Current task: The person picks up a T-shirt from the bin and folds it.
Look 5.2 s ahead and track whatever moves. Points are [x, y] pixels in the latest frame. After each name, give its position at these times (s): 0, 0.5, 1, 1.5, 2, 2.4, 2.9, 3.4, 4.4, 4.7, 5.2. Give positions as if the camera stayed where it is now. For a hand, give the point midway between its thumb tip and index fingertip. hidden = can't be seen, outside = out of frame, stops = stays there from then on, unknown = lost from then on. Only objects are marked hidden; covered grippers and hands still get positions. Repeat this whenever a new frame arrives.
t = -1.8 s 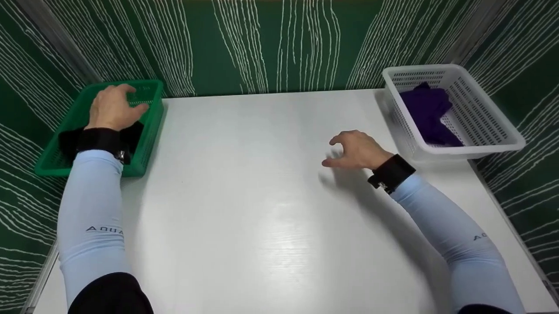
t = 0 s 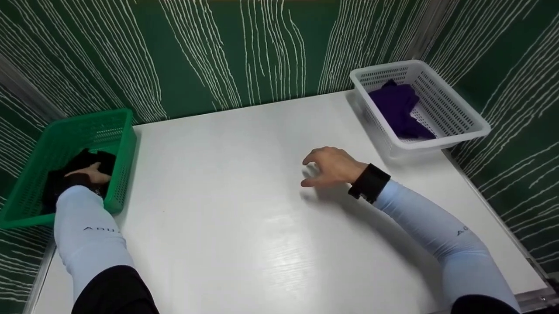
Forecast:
black T-shirt: hidden hidden [77, 167] [59, 146] [87, 120] [152, 127] [224, 151] [250, 155] [254, 160] [245, 138] [239, 140]
right hand: [315, 173] [312, 176] [314, 172] [310, 171] [307, 172] [304, 173] [296, 171] [297, 149] [323, 136] [320, 99] [315, 155]

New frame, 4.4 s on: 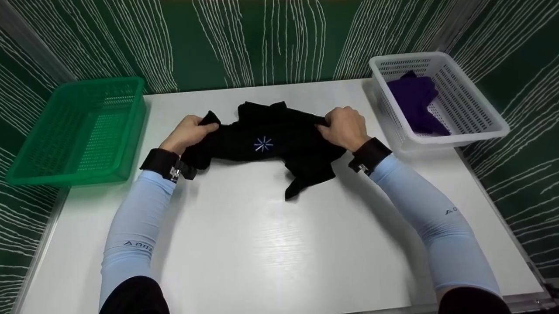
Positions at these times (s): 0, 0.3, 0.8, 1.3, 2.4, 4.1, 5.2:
black T-shirt: [266, 140] [265, 114] [258, 116] [250, 116] [282, 140] [297, 123] [299, 125]
right hand: [336, 123] [337, 84] [325, 142] [344, 92] [338, 108] [366, 82] [368, 79]

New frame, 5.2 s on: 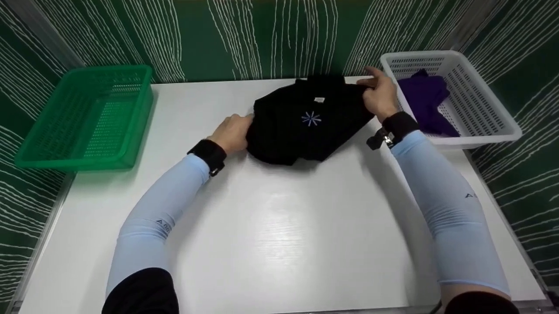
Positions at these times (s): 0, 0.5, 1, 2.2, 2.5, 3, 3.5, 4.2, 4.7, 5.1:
black T-shirt: [306, 120] [282, 139] [279, 140] [279, 140] [275, 136] [278, 142] [275, 135] [271, 125] stops
left hand: [258, 131] [187, 114] [236, 124] [238, 128] [232, 117] [228, 127] [232, 121] [248, 126] [247, 144] [247, 144]
right hand: [378, 76] [388, 88] [337, 142] [329, 119] [324, 109] [331, 127] [339, 127] [340, 157] [347, 156] [365, 149]

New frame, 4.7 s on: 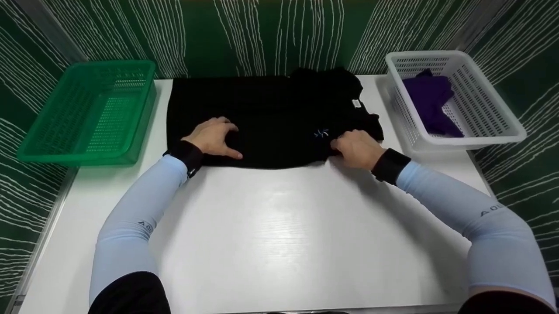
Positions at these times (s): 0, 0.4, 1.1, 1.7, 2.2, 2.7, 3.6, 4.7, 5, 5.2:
black T-shirt: [273, 120] [274, 124] [280, 129] [280, 128] [277, 145] [278, 145] [279, 146] [277, 140] [282, 132] [280, 128]
left hand: [250, 142] [250, 141] [234, 168] [215, 156] [223, 161] [235, 132] [205, 208] [183, 154] [183, 129] [183, 123]
right hand: [351, 154] [370, 148] [363, 176] [349, 148] [347, 151] [351, 150] [381, 229] [375, 186] [374, 123] [371, 94]

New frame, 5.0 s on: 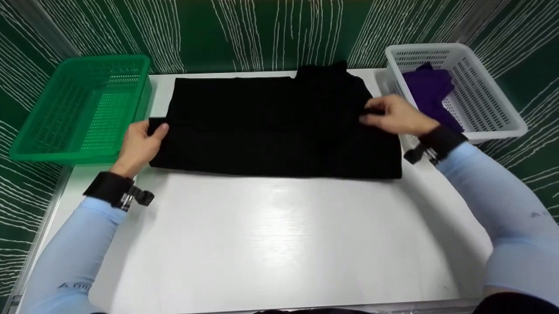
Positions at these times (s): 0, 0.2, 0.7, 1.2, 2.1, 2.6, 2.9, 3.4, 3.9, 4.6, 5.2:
black T-shirt: [279, 127] [278, 124] [276, 124] [276, 126] [277, 126] [278, 127] [278, 128] [278, 129] [278, 131] [286, 149] [281, 149]
left hand: [179, 125] [179, 119] [176, 137] [174, 141] [293, 149] [283, 151] [234, 146] [203, 148] [229, 161] [231, 174] [228, 147]
right hand: [373, 118] [370, 88] [385, 148] [387, 153] [318, 146] [334, 140] [358, 144] [378, 155] [349, 161] [370, 155] unknown

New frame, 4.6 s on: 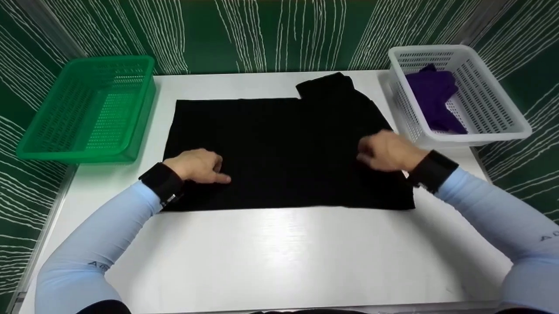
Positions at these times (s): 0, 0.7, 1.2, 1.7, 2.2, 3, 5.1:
black T-shirt: [288, 150] [284, 150] [283, 151] [281, 152] [279, 153] [278, 151] [285, 168]
left hand: [234, 174] [231, 147] [217, 110] [205, 103] [202, 104] [202, 94] unknown

